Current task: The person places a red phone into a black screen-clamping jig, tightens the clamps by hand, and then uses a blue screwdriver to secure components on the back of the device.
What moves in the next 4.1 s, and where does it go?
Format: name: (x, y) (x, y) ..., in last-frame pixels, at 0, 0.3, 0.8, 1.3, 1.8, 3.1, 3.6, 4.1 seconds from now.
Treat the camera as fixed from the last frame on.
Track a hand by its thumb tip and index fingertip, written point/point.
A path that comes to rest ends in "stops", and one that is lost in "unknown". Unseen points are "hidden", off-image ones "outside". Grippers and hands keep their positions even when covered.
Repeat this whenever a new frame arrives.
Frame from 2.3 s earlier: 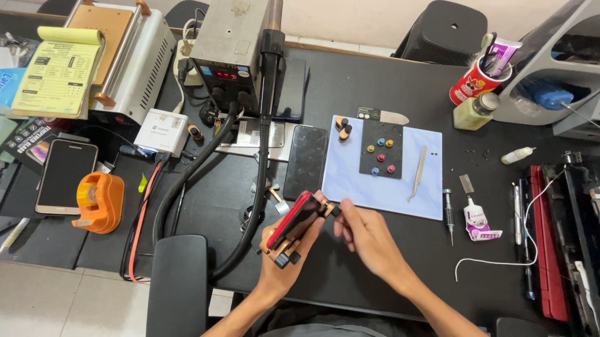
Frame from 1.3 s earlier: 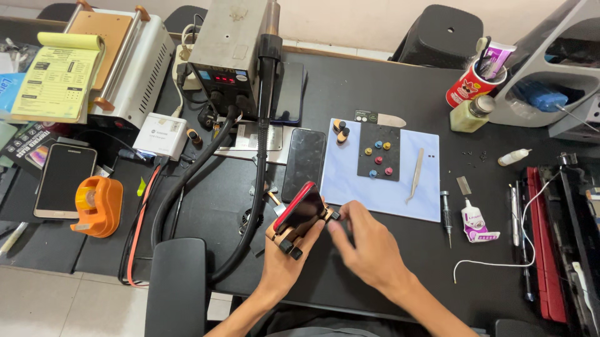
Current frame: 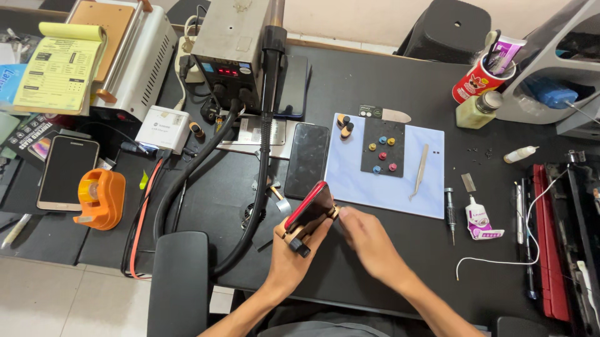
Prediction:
red phone: (309, 209) (313, 205) (341, 229) (339, 241) (339, 245) (334, 239) stops
copper and black screw clamp: (333, 213) hidden hidden hidden (378, 250) hidden hidden hidden
copper and black screw clamp: (346, 131) (346, 131) (346, 131) (346, 131) (346, 131) (323, 202) (321, 204) (326, 214)
left hand: (328, 225)/(328, 217) (334, 233)/(334, 211) (345, 272)/(343, 215) (335, 241)/(343, 227) (328, 232)/(334, 220) (324, 224)/(326, 203) (325, 226)/(328, 212) (328, 226)/(329, 215)
right hand: (342, 210)/(341, 232) (340, 219)/(351, 211) (351, 230)/(352, 222) (343, 249)/(345, 235) (346, 227)/(351, 204) (341, 219)/(328, 208) (337, 221)/(326, 211) (335, 224)/(336, 212)

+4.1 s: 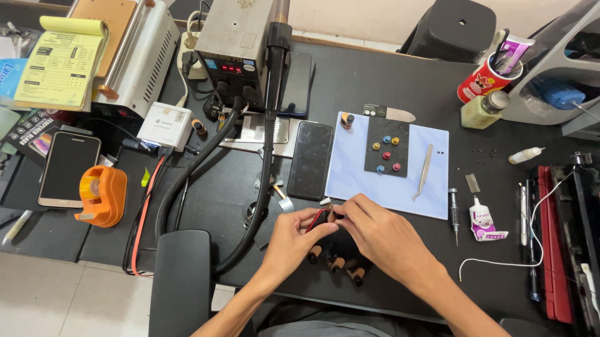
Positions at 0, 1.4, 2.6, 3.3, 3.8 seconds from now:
red phone: (336, 240) (343, 242) (350, 240) (354, 247) (354, 247)
copper and black screw clamp: hidden (360, 213) (365, 220) (364, 223) (365, 225)
copper and black screw clamp: (333, 214) (354, 233) (364, 244) (380, 261) (372, 261)
left hand: (333, 226)/(334, 214) (348, 250)/(342, 220) (355, 260)/(350, 231) (365, 276)/(365, 248) (361, 281)/(366, 247)
right hand: (342, 224)/(342, 212) (373, 244)/(371, 257) (375, 256)/(373, 258) (384, 273)/(381, 271) (383, 274)/(389, 264)

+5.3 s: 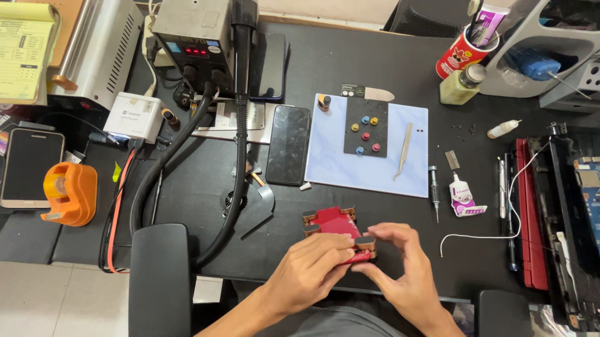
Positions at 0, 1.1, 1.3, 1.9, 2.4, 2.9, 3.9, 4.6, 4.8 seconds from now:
copper and black screw clamp: (366, 246) (366, 248) (365, 245) (364, 242) (372, 239) (370, 241) (407, 203) stops
left hand: (348, 266)/(348, 252) (350, 266)/(345, 256) (350, 264)/(344, 254) (347, 264)/(341, 252) (351, 265)/(339, 254) (348, 269)/(340, 260) (353, 268)/(339, 248) (337, 261)/(337, 247) (338, 267)/(338, 251)
right hand: (359, 265)/(375, 239) (382, 260)/(358, 256) (375, 260)/(366, 252) (374, 256)/(381, 241) (383, 250)/(386, 231) (379, 250)/(370, 235) (367, 260)/(384, 237) (359, 253)/(368, 242) (359, 254)/(367, 244)

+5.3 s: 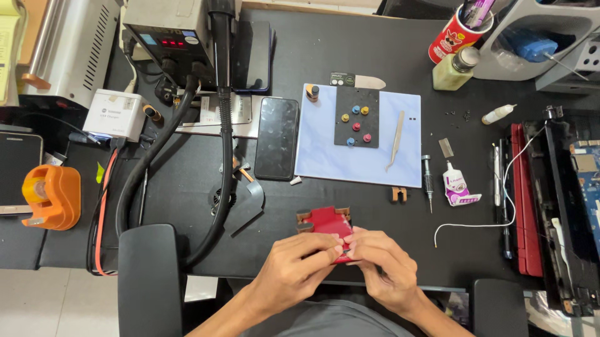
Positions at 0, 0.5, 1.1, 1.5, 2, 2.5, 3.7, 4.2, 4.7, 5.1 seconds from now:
red phone: (332, 234) (335, 233) (313, 217) (301, 208) (304, 218) (304, 225) (307, 231) (305, 228) stops
copper and black screw clamp: (343, 213) (351, 191) (332, 195) (339, 192) (340, 195) (341, 199) (339, 200) stops
copper and black screw clamp: (399, 194) (399, 194) (397, 195) (392, 201) (341, 207) (329, 215) (324, 221) (318, 217) stops
left hand: (335, 264)/(336, 250) (341, 274)/(332, 275) (315, 236)/(308, 226) (298, 215)/(288, 216) (305, 222)/(305, 206) (310, 231)/(302, 199) (314, 235)/(311, 208) (311, 231)/(307, 204) (310, 231)/(303, 206) (308, 231)/(302, 205)
right hand: (353, 250)/(355, 249) (363, 271)/(375, 268) (395, 211)/(398, 191) (394, 213)/(396, 194) (344, 221)/(349, 192) (332, 236)/(337, 202) (338, 233)/(343, 236) (333, 224)/(335, 233) (332, 221)/(334, 239) (324, 230)/(330, 226)

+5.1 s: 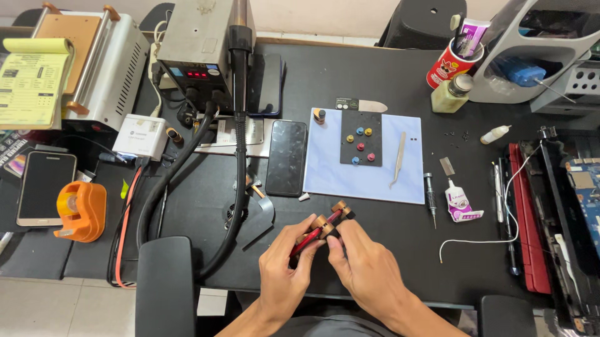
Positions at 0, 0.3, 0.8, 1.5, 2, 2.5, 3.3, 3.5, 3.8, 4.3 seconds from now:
red phone: (311, 237) (311, 239) (308, 238) (293, 226) (308, 233) (318, 236) (313, 233) (324, 229) (366, 216) (412, 206)
copper and black screw clamp: (342, 210) (338, 207) (350, 237) (341, 251) (336, 260) (345, 262) (340, 255) (351, 251) (392, 244) (439, 241)
copper and black screw clamp: (323, 227) (322, 228) (301, 202) (297, 187) (314, 194) (325, 198) (319, 194) (331, 188) (376, 176) (425, 167)
left hand: (316, 242)/(310, 217) (319, 243)/(309, 219) (292, 212)/(297, 202) (294, 217)/(308, 206) (308, 223)/(314, 204) (325, 229)/(327, 204) (315, 218)/(321, 204) (326, 212)/(332, 202) (370, 199)/(374, 193) (418, 188)/(422, 180)
right hand: (331, 240)/(337, 237) (336, 230)/(344, 252) (325, 243)/(325, 233) (317, 238)/(318, 225) (456, 185)/(462, 182) (427, 207)/(429, 200) (426, 174)/(431, 167) (547, 87)/(547, 93) (561, 94)/(575, 69) (510, 89)/(538, 72)

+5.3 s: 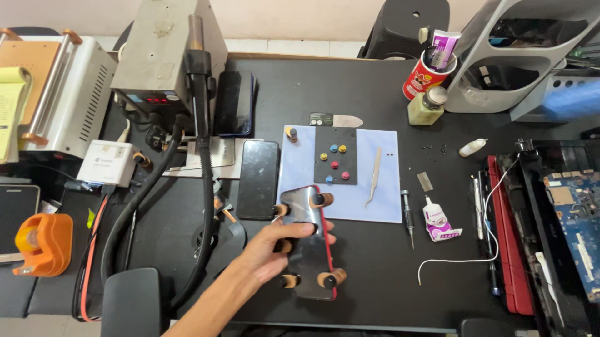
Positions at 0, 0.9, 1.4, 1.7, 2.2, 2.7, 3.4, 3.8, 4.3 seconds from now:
red phone: (307, 243) (268, 257) (270, 261) stops
copper and black screw clamp: (331, 279) (281, 294) (281, 300) stops
copper and black screw clamp: (321, 199) (293, 224) (297, 233) stops
blue tool with thin metal shaft: (572, 99) (360, 269) (361, 265) (359, 267) (360, 269) (362, 266) (360, 272) (359, 272) (356, 274)
left hand: (308, 228)/(322, 212) (276, 247)/(289, 230) (279, 255)/(289, 241) stops
right hand: (557, 123)/(553, 118) (358, 282)/(358, 244) (359, 278)/(360, 241) (359, 282)/(358, 244) (358, 282)/(357, 246) (358, 280)/(358, 242) (359, 286)/(355, 248) stops

